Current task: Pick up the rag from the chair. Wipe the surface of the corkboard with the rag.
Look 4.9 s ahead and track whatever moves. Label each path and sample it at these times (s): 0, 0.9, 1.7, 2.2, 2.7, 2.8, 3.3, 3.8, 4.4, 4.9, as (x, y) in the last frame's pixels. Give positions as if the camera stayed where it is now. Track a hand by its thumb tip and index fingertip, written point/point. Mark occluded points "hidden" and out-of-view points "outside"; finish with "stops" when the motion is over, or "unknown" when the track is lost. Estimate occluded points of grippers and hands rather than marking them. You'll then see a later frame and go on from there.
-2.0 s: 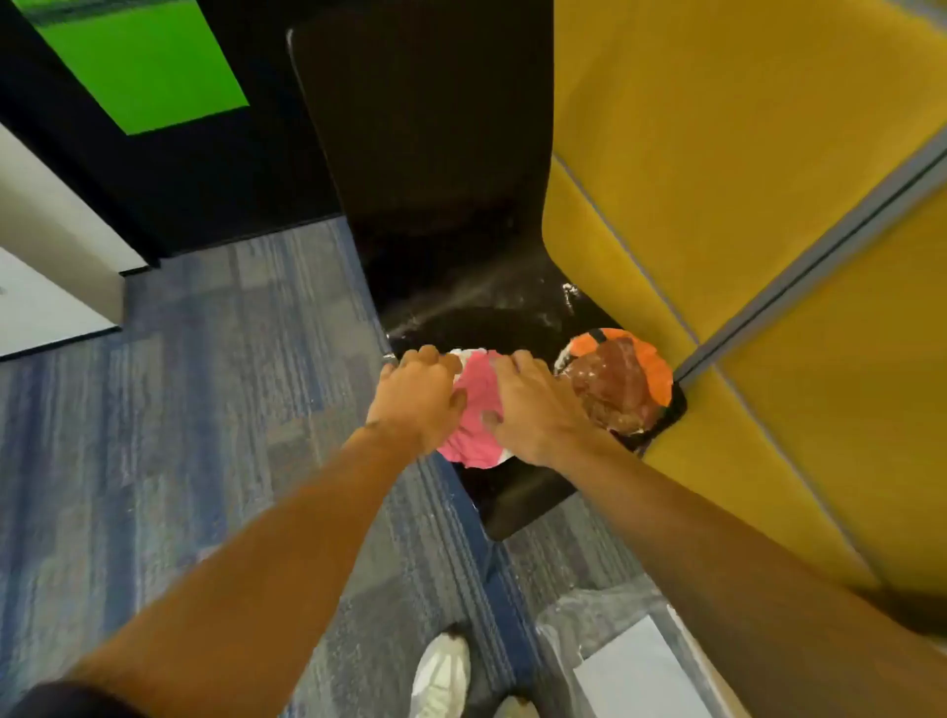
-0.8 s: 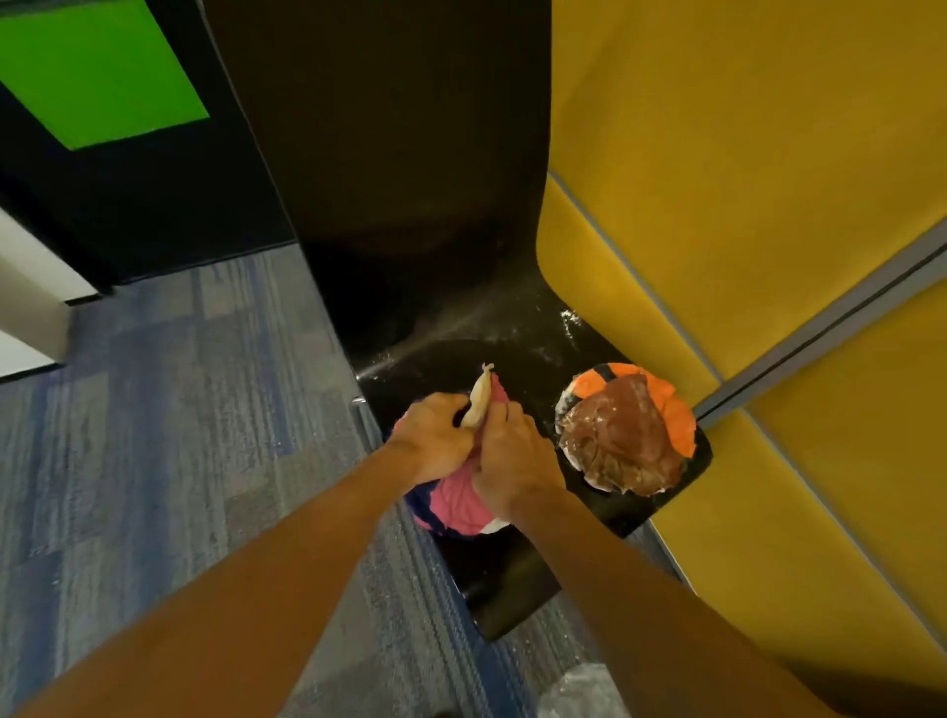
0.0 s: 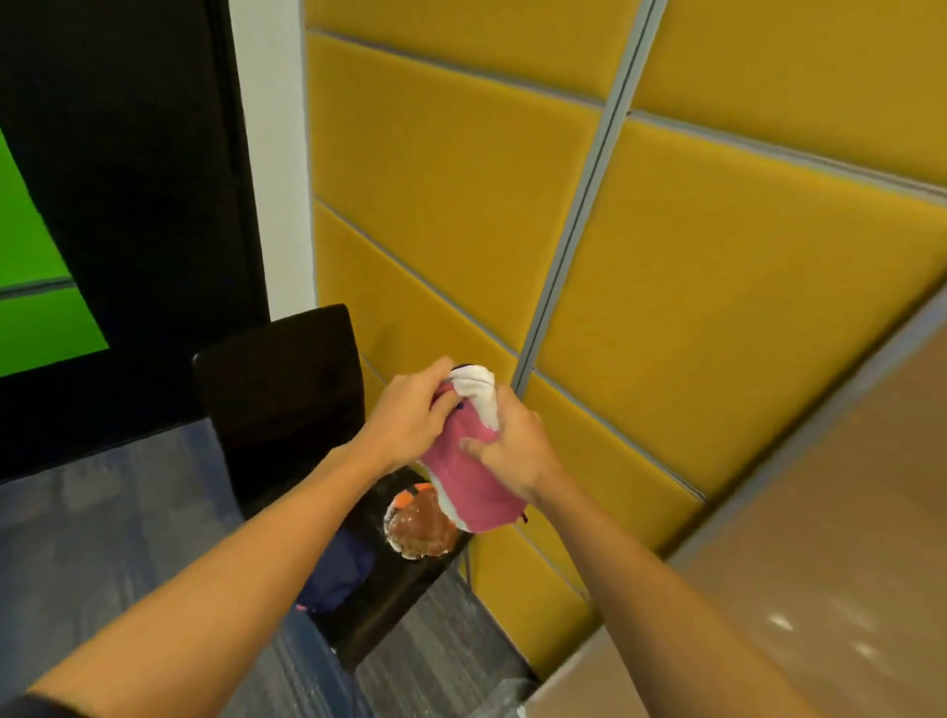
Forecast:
pink, navy and white round rag: (472, 449) outside outside outside outside outside outside outside outside hidden
left hand: (458, 390)/(448, 397) outside outside outside outside outside outside outside outside outside
right hand: (458, 439)/(471, 402) outside outside outside outside outside outside outside outside unknown

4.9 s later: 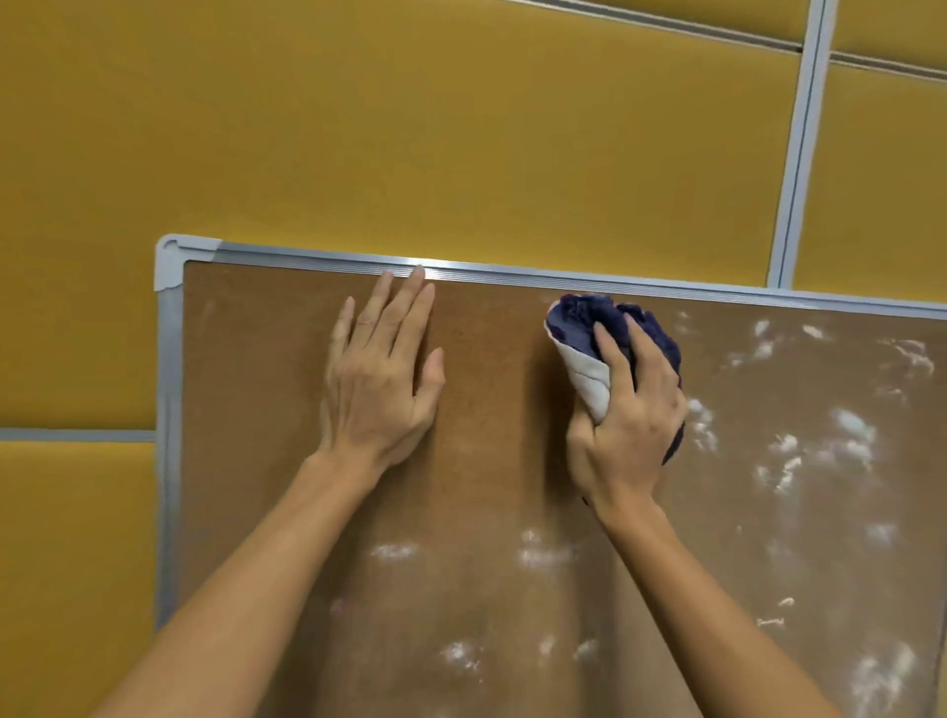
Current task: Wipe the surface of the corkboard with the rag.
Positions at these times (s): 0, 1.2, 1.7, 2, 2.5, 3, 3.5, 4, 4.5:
pink, navy and white round rag: (614, 370) (601, 384) (614, 402) (706, 413) (797, 376) (743, 386) (743, 427) (786, 437) (940, 396)
left hand: (430, 345)/(421, 282) (494, 359)/(488, 302) (496, 360)/(487, 301) (554, 364)/(539, 309) (652, 354)/(652, 310) (647, 357)/(652, 311) (647, 358)/(650, 312) (661, 358)/(646, 313) (804, 355)/(796, 309)
right hand: (591, 394)/(603, 327) (563, 398)/(579, 336) (596, 429)/(595, 366) (702, 438)/(692, 374) (751, 380)/(772, 326) (721, 410)/(720, 346) (731, 456)/(719, 397) (774, 458)/(762, 409) (921, 420)/(920, 359)

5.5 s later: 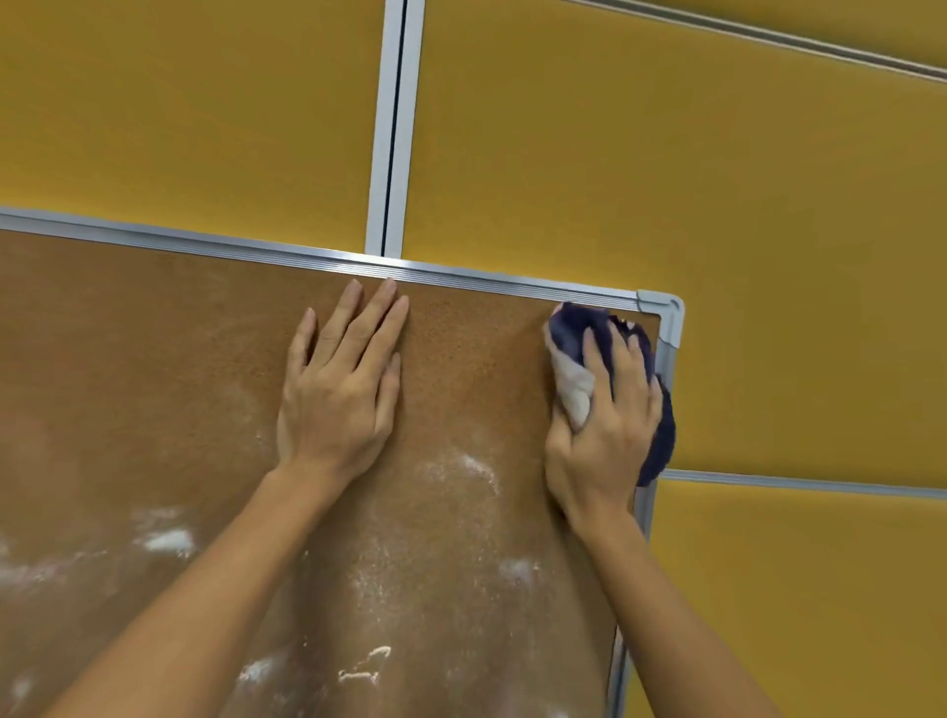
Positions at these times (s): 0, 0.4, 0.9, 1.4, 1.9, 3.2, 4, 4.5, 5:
pink, navy and white round rag: (608, 388) (608, 394) (620, 406) (664, 467) (641, 478) (646, 454) (578, 480) (405, 564) (481, 576)
left hand: (387, 349)/(392, 293) (380, 351)/(391, 295) (396, 354)/(391, 297) (496, 380)/(483, 324) (500, 386)/(481, 325) (489, 382)/(480, 326) (332, 463)/(325, 402) (265, 448)/(261, 393) (268, 451)/(262, 396)
right hand: (570, 393)/(594, 333) (565, 405)/(594, 341) (603, 426)/(618, 352) (643, 475)/(647, 416) (656, 501)/(647, 443) (633, 446)/(634, 385) (524, 473)/(540, 429) (363, 591)/(374, 520) (462, 584)/(472, 523)

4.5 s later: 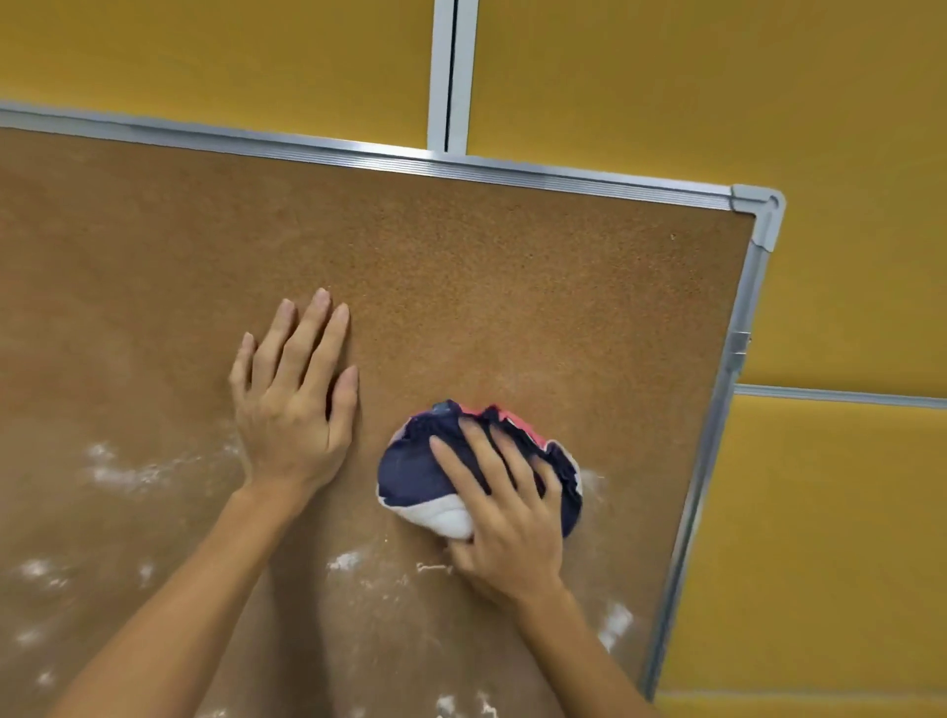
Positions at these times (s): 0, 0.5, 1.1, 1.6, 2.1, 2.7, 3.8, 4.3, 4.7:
pink, navy and white round rag: (478, 471) (551, 483) (590, 453) (586, 491) (487, 466) (453, 457) (304, 400) (217, 417) (231, 427)
left hand: (338, 361)/(329, 306) (341, 364)/(331, 309) (340, 366)/(328, 310) (401, 409)/(405, 358) (402, 407)/(404, 359) (300, 414)/(313, 357) (136, 326)/(104, 266) (130, 320)/(104, 261) outside
right hand: (440, 494)/(445, 430) (531, 490)/(540, 434) (559, 439)/(590, 396) (548, 488)/(580, 439) (459, 475)/(483, 416) (430, 462)/(439, 404) (262, 391)/(302, 338) (161, 431)/(222, 357) (184, 424)/(244, 369)

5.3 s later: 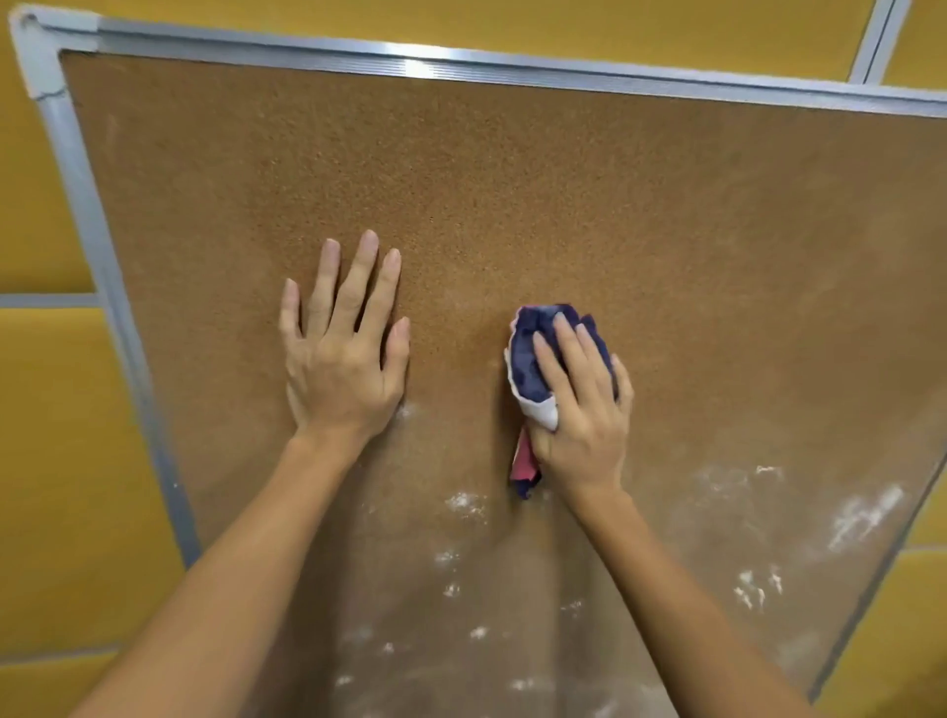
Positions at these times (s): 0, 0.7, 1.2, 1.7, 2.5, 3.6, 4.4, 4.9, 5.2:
pink, navy and white round rag: (559, 378) (485, 370) (474, 389) (322, 407) (304, 360) (381, 512) (328, 516) (328, 484) (305, 524)
left hand: (392, 313)/(378, 250) (389, 311)/(378, 254) (344, 319)/(340, 256) (183, 340)/(169, 281) (191, 346)/(173, 287) (256, 449)/(249, 401) (202, 464)/(204, 420) (183, 482)/(173, 436) (187, 477)/(175, 435)
right hand: (543, 373)/(549, 329) (454, 374)/(467, 318) (466, 403)/(449, 345) (301, 419)/(287, 356) (284, 375)/(280, 306) (374, 519)/(365, 467) (319, 525)/(309, 476) (306, 488)/(325, 438) (284, 544)/(280, 487)

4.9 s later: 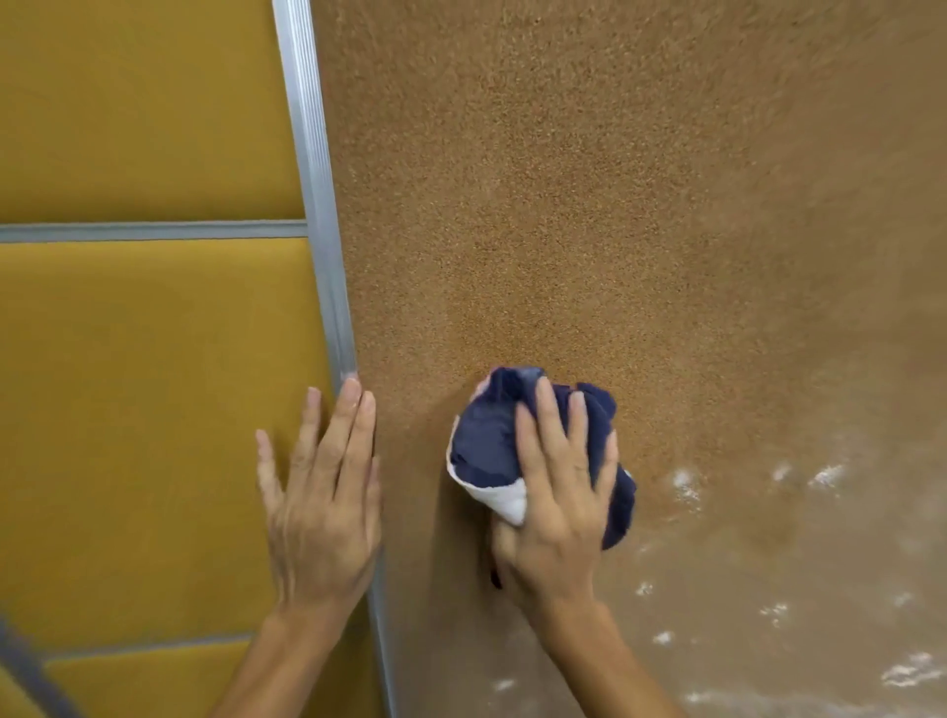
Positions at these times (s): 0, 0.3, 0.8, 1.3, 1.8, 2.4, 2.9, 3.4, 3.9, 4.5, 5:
pink, navy and white round rag: (540, 454) (504, 503) (743, 584) (747, 476) (711, 499) (693, 519) (795, 512) (879, 474) outside outside outside
left hand: (365, 451)/(353, 397) (373, 445)/(357, 396) (606, 416)/(607, 357) (596, 415)/(608, 363) (603, 434)/(617, 378) (606, 438)/(602, 381) (605, 442)/(601, 385) (636, 458)/(605, 397) (837, 450)/(805, 384) (886, 424)/(918, 378) (870, 423)/(901, 381)
right hand: (515, 459)/(529, 400) (479, 527)/(473, 459) (752, 552)/(729, 492) (689, 472)/(701, 413) (663, 496)/(690, 445) (666, 526)/(680, 475) (772, 510)/(779, 465) (848, 468)/(865, 421) (945, 498)/(937, 453) outside (924, 500)/(917, 457)

